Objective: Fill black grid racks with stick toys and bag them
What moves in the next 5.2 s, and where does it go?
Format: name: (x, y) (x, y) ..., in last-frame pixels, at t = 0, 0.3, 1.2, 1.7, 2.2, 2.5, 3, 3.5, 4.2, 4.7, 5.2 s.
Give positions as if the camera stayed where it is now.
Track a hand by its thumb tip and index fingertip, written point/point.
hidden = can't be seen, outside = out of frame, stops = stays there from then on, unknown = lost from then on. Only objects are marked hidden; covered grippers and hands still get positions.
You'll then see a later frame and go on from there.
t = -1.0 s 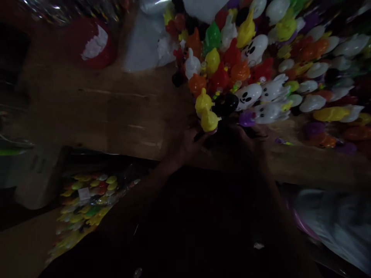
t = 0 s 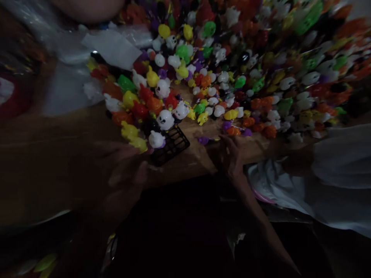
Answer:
purple stick toy: (227, 126) (229, 128) (195, 146) (218, 120) hidden hidden hidden hidden hidden hidden hidden
small orange stick toy: hidden hidden hidden hidden hidden (178, 89) (180, 101) (182, 122) (174, 150) (217, 103) (236, 120)
black stick toy: hidden hidden hidden hidden hidden hidden hidden (198, 127) (199, 138) (215, 98) hidden
left hand: (155, 160)/(148, 145) (167, 140)/(172, 129) (185, 155)/(189, 146) (198, 152)/(201, 137) (189, 160)/(189, 143) (188, 157)/(188, 143) (180, 156)/(183, 145) (181, 151)/(183, 141) (184, 156)/(181, 150) (208, 123)/(206, 122) (215, 130)/(224, 119)
right hand: (224, 142)/(218, 136) (248, 135)/(243, 128) (197, 147)/(200, 142) (221, 124)/(220, 122) (214, 103)/(210, 105) (188, 102)/(187, 105) unknown

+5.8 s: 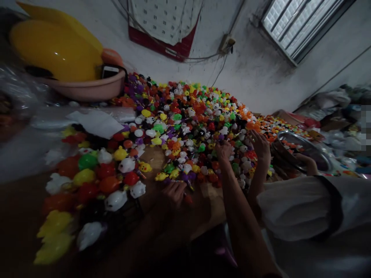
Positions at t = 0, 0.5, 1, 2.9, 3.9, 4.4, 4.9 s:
white ghost stick toy: (221, 139) (176, 180) (161, 202) (116, 219) stops
green stick toy with white collar: hidden hidden hidden hidden (214, 178) (181, 200) (173, 200)
green stick toy with white collar: hidden hidden hidden hidden (200, 145) (162, 192) outside
left hand: (181, 188)/(189, 184) (183, 187)/(179, 174) (152, 233)/(148, 204) (114, 243)/(125, 229) (199, 149)/(201, 144) (178, 185)/(178, 184) outside/(117, 268)
right hand: (217, 142)/(216, 145) (180, 196)/(176, 191) (156, 209)/(156, 204) (184, 175)/(182, 179) (211, 180)/(211, 173) (195, 206)/(196, 193) unknown

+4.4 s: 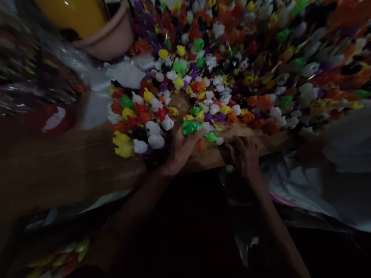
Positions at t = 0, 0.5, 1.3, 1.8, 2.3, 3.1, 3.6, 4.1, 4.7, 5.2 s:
green stick toy with white collar: (211, 137) (204, 134) (188, 127) (176, 132) (177, 135) (172, 124) stops
green stick toy with white collar: (191, 127) (143, 172) (141, 172) (123, 174) (146, 161) (108, 191) (142, 156) (139, 167) (142, 150) (142, 150)
left hand: (205, 120)/(206, 121) (164, 174)/(165, 171) (158, 175)/(159, 168) (154, 180)/(155, 180) (171, 174)/(174, 171) (140, 194)/(151, 180) (148, 170)/(147, 162) (149, 172)/(153, 173) (153, 162)/(156, 163) (156, 160)/(156, 158)

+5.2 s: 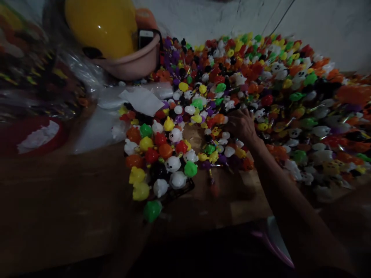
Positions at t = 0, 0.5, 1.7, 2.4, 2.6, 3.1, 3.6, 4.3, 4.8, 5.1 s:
orange stick toy with white collar: hidden (193, 192) (190, 196) (170, 199) (164, 202) (172, 203) (172, 203) (172, 203) (172, 203) hidden
yellow stick toy with orange collar: hidden hidden hidden hidden hidden hidden hidden (221, 120) (200, 202) (202, 206)
left hand: (155, 205)/(154, 199) (161, 200)/(157, 204) (160, 201)/(157, 197) (152, 213)/(149, 210) (152, 235)/(141, 226) (177, 198)/(181, 182) (176, 196)/(181, 183) (180, 196)/(183, 181) (180, 206)/(183, 181) (176, 196)/(182, 176)
right hand: (226, 123)/(225, 123) (187, 208)/(185, 201) (182, 203)/(184, 196) (166, 200)/(164, 199) (165, 203)/(159, 200) (219, 150)/(216, 149) (227, 142)/(223, 142) (219, 133)/(220, 126) (207, 210)/(209, 188) (216, 209)/(211, 203)

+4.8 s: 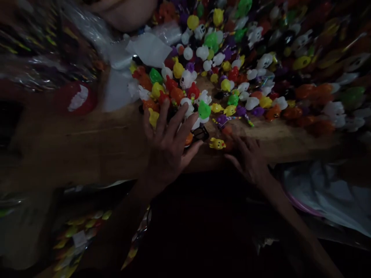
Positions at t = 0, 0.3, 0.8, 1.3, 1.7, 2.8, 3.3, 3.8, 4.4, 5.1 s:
yellow stick toy with orange collar: (217, 144) (218, 147) (212, 123) (211, 125) (211, 127) (196, 130) stops
yellow stick toy with orange collar: hidden hidden hidden hidden hidden hidden hidden hidden (318, 38) (227, 123)
left hand: (197, 139)/(199, 115) (193, 131)/(199, 115) (192, 130)/(202, 116) (192, 127)/(198, 112) (194, 126)/(198, 111) (202, 127)/(208, 118) (197, 124)/(205, 113) (197, 125)/(205, 115) (199, 125)/(209, 111) (198, 127)/(203, 115)
right hand: (224, 154)/(227, 135) (233, 151)/(228, 148) (198, 135)/(199, 133) unknown

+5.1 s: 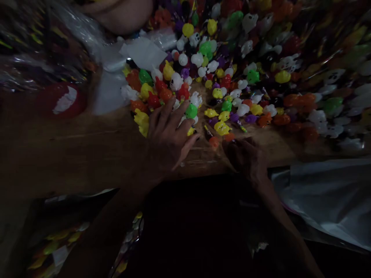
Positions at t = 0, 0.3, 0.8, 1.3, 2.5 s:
yellow stick toy with orange collar: (222, 128) (211, 129) (220, 120) (204, 129) (210, 139)
left hand: (194, 133)/(199, 121) (194, 131)/(193, 123) (193, 130)/(193, 121) (205, 136)/(205, 101) (147, 144)/(157, 135)
right hand: (234, 145)/(230, 143) (207, 147)/(206, 144) (201, 133)/(201, 134) (197, 136)/(195, 139) (199, 152)/(200, 144)

